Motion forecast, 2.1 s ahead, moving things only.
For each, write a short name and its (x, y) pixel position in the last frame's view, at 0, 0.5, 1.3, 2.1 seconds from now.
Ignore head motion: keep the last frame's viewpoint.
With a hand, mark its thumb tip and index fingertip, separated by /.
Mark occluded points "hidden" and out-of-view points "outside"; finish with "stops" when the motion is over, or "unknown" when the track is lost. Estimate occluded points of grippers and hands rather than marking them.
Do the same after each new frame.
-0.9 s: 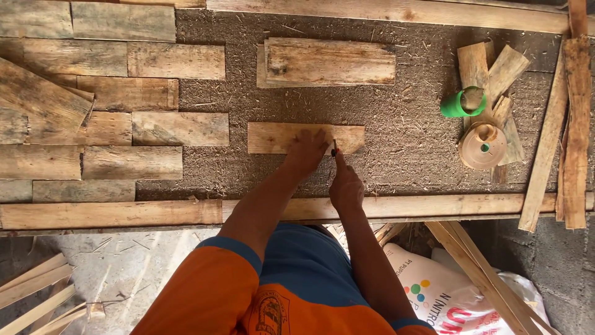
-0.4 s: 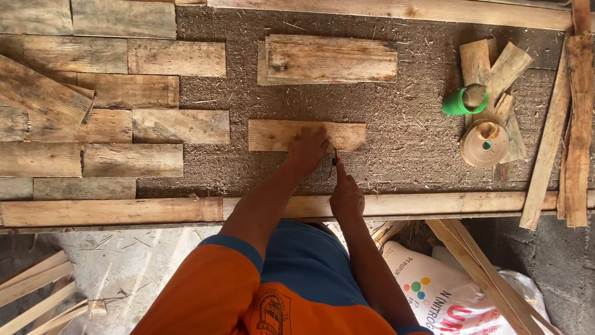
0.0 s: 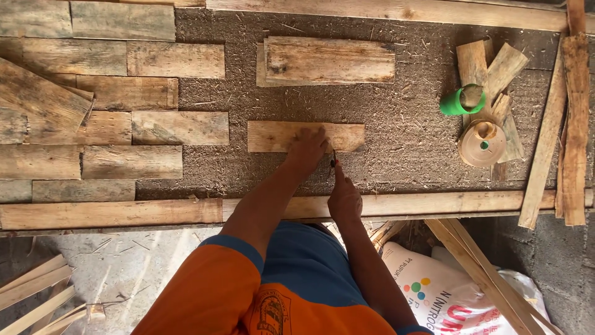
small dark-handled knife: (334, 161) (338, 159) (334, 133) (334, 157)
right hand: (339, 193)/(340, 163) (343, 187)/(341, 161) (339, 163)/(339, 134) (342, 183)/(338, 157)

